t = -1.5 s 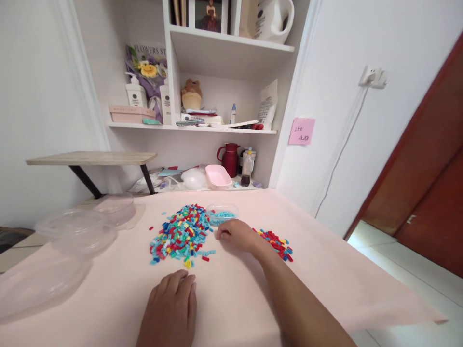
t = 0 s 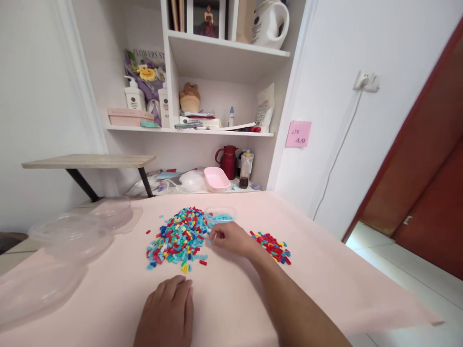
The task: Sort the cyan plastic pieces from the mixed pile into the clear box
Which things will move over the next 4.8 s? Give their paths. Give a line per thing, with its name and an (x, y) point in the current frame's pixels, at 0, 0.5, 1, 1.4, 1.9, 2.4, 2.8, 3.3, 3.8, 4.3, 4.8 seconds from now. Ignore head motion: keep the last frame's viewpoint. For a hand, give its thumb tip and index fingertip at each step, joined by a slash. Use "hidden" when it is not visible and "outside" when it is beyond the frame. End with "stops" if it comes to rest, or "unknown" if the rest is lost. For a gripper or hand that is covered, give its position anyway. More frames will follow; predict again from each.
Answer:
cyan plastic pieces: hidden (204, 256) (204, 256) (204, 255) (211, 229) hidden hidden hidden hidden hidden hidden
right hand: (218, 240)/(212, 240) (229, 211)/(223, 208) (210, 259)/(201, 252) (209, 259)/(204, 256) (212, 231)/(209, 231) (231, 209)/(228, 207) (215, 225)/(209, 226) (194, 274)/(186, 268) (206, 254)/(199, 256) (216, 241)/(207, 244) (206, 249)/(206, 249)

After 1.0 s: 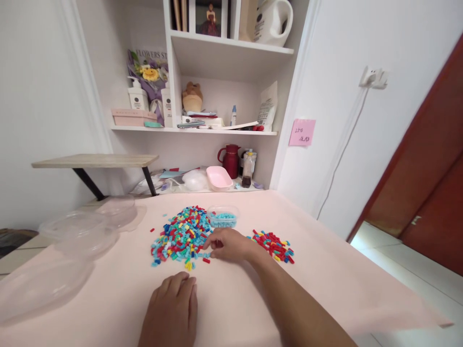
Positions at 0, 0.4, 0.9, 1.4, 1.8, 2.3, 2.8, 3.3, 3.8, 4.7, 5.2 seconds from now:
cyan plastic pieces: (207, 254) (207, 253) (213, 227) hidden hidden hidden hidden hidden hidden hidden hidden
right hand: (213, 257)/(204, 250) (212, 257)/(207, 254) (215, 230)/(212, 229) (233, 208)/(231, 205) (218, 224)/(212, 225) (197, 271)/(189, 266) (208, 252)/(201, 254) (218, 239)/(210, 242) (209, 247)/(208, 248) (215, 251)/(214, 253) (216, 254)/(213, 257)

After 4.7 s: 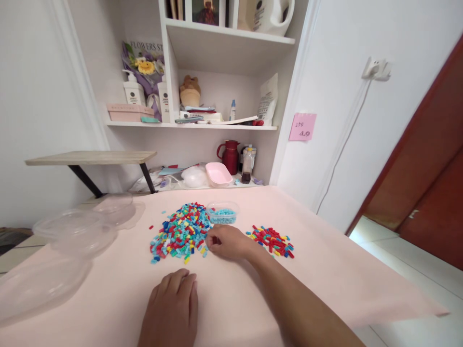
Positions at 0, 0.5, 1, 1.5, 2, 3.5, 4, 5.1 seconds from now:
cyan plastic pieces: hidden hidden hidden (213, 254) (211, 251) (210, 241) hidden hidden
right hand: (214, 247)/(214, 249) (216, 250)/(213, 252) (210, 252)/(209, 251) (213, 242)/(209, 243) (210, 248)/(210, 248) (213, 241)/(211, 241) (231, 205)/(227, 203) (209, 258)/(200, 257)

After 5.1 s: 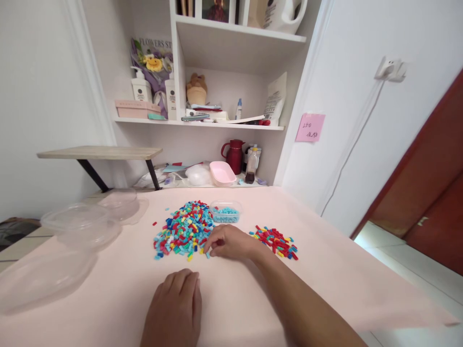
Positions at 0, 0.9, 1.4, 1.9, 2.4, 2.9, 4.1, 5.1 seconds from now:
cyan plastic pieces: (208, 254) (207, 249) (208, 248) (209, 249) (225, 209) hidden hidden hidden
left hand: (196, 285)/(200, 277) (195, 284)/(200, 278) (196, 285)/(200, 277) (195, 285)/(200, 279) (192, 282)/(200, 280) (191, 282)/(200, 277) (188, 286)/(200, 287) (191, 285)/(199, 279)
right hand: (212, 256)/(203, 253) (214, 252)/(209, 251) (211, 255)/(205, 249) (214, 251)/(209, 249) (226, 211)/(221, 211) (219, 213)/(212, 215) (219, 239)/(212, 240) (218, 242)/(212, 244)

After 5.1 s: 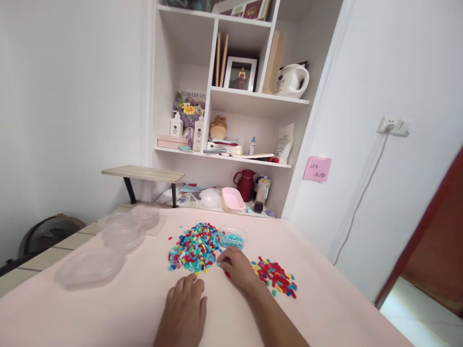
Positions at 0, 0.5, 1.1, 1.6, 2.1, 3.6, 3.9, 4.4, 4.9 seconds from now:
right hand: (224, 265)/(218, 265) (231, 241)/(227, 240) (224, 252)/(218, 252) (220, 266)/(211, 264) (225, 260)/(215, 255) (228, 248)/(226, 247) (241, 235)/(243, 231) (223, 255)/(218, 253) (221, 265)/(213, 261)

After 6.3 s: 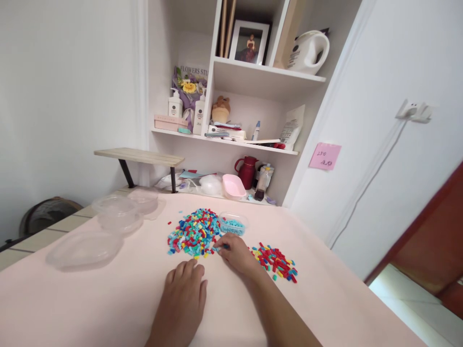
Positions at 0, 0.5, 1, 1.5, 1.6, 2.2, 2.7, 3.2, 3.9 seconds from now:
right hand: (221, 252)/(215, 249) (241, 221)/(238, 220) (230, 233)/(225, 232) (219, 250)/(209, 248) (219, 250)/(209, 249) (220, 243)/(220, 251) (221, 245)/(218, 252) (222, 247)/(219, 247) (225, 244)/(218, 246)

